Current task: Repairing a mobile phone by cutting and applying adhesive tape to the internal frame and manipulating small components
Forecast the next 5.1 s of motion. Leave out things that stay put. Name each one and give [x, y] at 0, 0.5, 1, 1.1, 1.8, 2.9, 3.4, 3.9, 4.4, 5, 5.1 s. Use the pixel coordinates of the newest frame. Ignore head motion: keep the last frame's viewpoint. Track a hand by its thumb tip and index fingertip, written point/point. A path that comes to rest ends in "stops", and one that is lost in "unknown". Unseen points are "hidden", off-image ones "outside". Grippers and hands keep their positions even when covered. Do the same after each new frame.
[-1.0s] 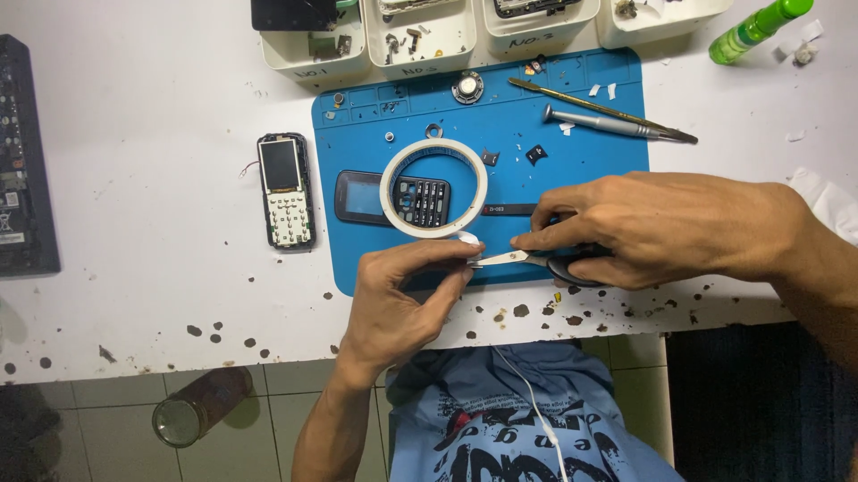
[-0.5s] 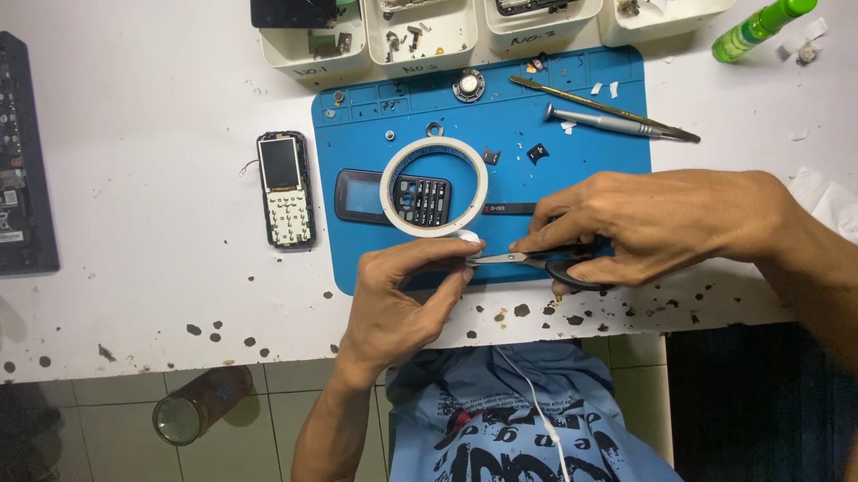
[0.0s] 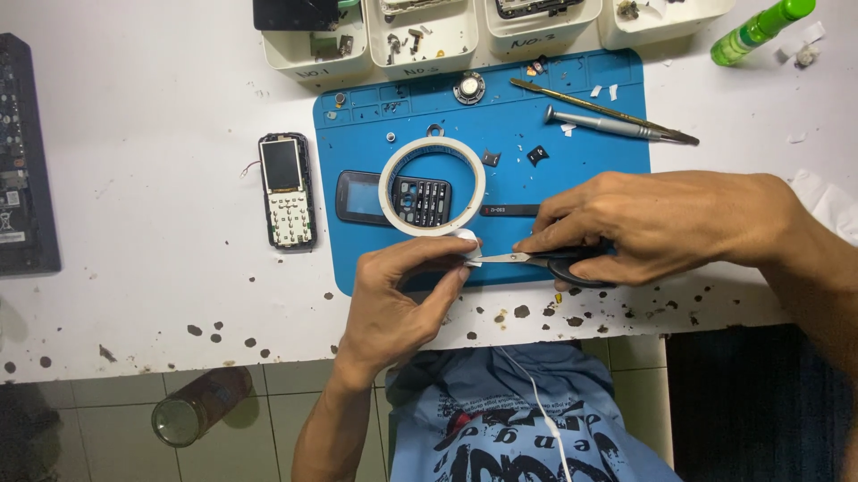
black-handled scissors: [547, 260] [568, 259] [593, 272] [589, 273] [573, 263] [575, 282] [738, 200] [857, 155] stops
white adhesive tape roll: [432, 186] [432, 186] [432, 186] [432, 186] [432, 186] [432, 186] [432, 186] [432, 186] [466, 139] [775, 112] [786, 110]
small cut piece of tape: hidden hidden hidden hidden hidden hidden [486, 276] [479, 289] [494, 293] [458, 283] [461, 277]
left hand: [468, 270]/[475, 243] [473, 261]/[479, 232] [487, 268]/[500, 247] [485, 275]/[497, 249] [486, 262]/[484, 236] [491, 269]/[488, 241] [488, 281]/[475, 225] [482, 294]/[468, 225] [490, 298]/[465, 220] [462, 290]/[431, 235] [465, 287]/[431, 230]
right hand: [569, 273]/[512, 256] [593, 266]/[534, 235] [588, 281]/[533, 256] [582, 283]/[531, 261] [574, 279]/[519, 250] [560, 311]/[505, 274] [736, 218]/[714, 176] [720, 169]/[703, 125] [487, 202]/[479, 197] [748, 188]/[748, 155] [754, 181]/[760, 160]

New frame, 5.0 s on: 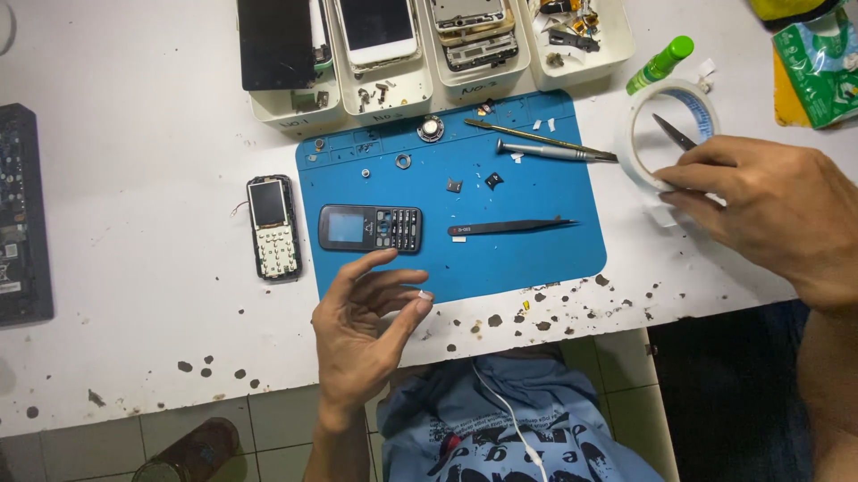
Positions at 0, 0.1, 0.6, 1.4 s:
small cut piece of tape: [425, 295] [427, 289] [439, 276] hidden
left hand: [429, 301]/[399, 254] [432, 297]/[398, 249] [426, 286]/[409, 249] [427, 277]/[406, 213]
right hand: [669, 197]/[664, 171] [677, 193]/[678, 174] [660, 201]/[650, 159] [463, 229]/[466, 217]

